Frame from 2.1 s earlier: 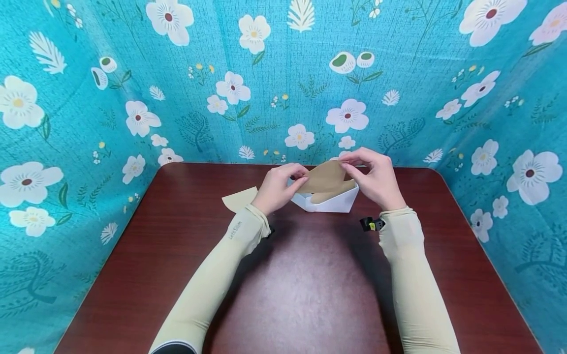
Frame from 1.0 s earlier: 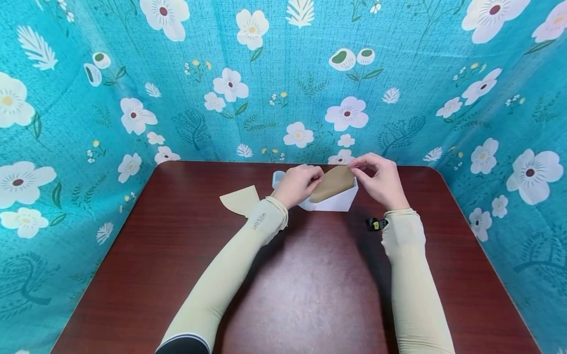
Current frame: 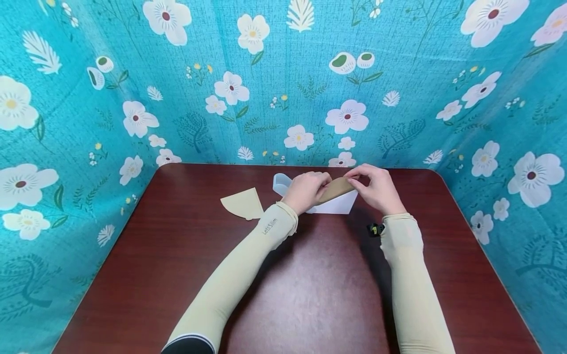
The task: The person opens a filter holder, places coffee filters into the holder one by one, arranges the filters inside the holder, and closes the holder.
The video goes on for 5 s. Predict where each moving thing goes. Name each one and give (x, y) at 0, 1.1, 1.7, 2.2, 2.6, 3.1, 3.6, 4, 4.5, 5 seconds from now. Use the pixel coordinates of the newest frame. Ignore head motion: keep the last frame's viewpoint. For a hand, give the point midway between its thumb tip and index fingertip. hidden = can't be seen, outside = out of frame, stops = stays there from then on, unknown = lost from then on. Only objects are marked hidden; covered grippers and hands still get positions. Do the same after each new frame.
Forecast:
left hand: (333, 187) (332, 194) (332, 195) (332, 194) (332, 194) (327, 192) (295, 173) (264, 171) (242, 181) (241, 197)
right hand: (351, 178) (348, 187) (348, 186) (348, 186) (349, 185) (348, 182) (336, 175) (305, 174) (263, 175) (241, 188)

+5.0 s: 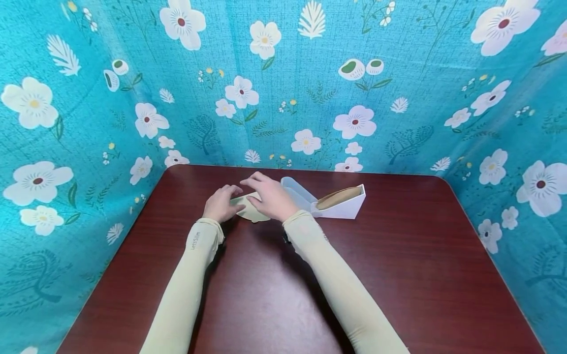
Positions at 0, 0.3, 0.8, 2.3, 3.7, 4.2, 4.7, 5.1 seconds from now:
brown paper coffee filter: (249, 206) (246, 206) (246, 205) (253, 180) (272, 180) (280, 179) (290, 176) (296, 182)
left hand: (248, 199) (248, 205) (246, 205) (255, 183) (270, 184) (272, 188) (275, 186) (280, 188)
right hand: (249, 190) (246, 196) (251, 202) (265, 173) (284, 173) (292, 174) (300, 171) (309, 168)

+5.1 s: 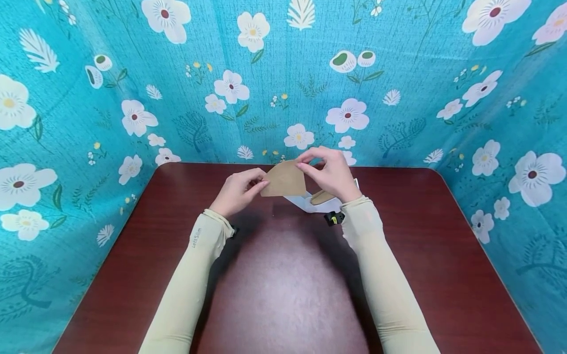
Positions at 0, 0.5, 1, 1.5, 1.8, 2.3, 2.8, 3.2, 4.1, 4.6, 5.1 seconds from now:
brown paper coffee filter: (284, 180) (292, 181) (316, 177) (334, 180) (336, 182) (338, 185) (338, 189) (336, 191) (336, 190) (336, 190) hidden
white filter holder with translucent lid: (329, 204) (329, 204) (329, 204) (329, 204) (329, 204) (329, 204) (329, 204) (329, 204) (329, 204) (329, 204) (342, 201)
left hand: (273, 185) (282, 183) (309, 171) (326, 174) (331, 176) (334, 184) (335, 189) (333, 193) (332, 195) (327, 188) (298, 177)
right hand: (301, 164) (311, 165) (336, 165) (354, 169) (358, 171) (358, 176) (356, 182) (353, 185) (350, 191) (354, 186) (356, 184)

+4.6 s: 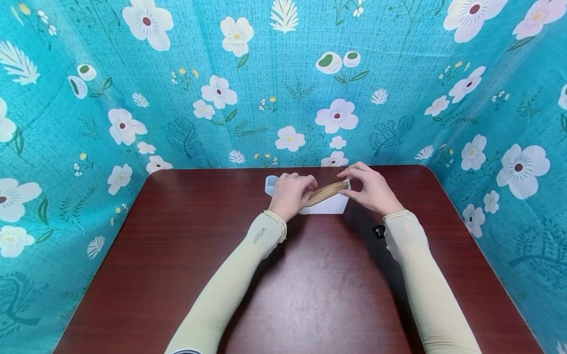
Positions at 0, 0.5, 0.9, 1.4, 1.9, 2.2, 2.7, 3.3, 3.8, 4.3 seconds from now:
white filter holder with translucent lid: (329, 204) (329, 203) (329, 203) (327, 203) (327, 203) (327, 203) (328, 202) (328, 202) (315, 202) (303, 203)
left hand: (318, 189) (289, 179) (284, 185) (292, 187) (312, 193) (320, 194) (326, 195) (324, 196) (311, 198) (300, 200)
right hand: (344, 186) (347, 184) (346, 186) (345, 186) (345, 185) (346, 185) (350, 188) (346, 184) (332, 186) (319, 187)

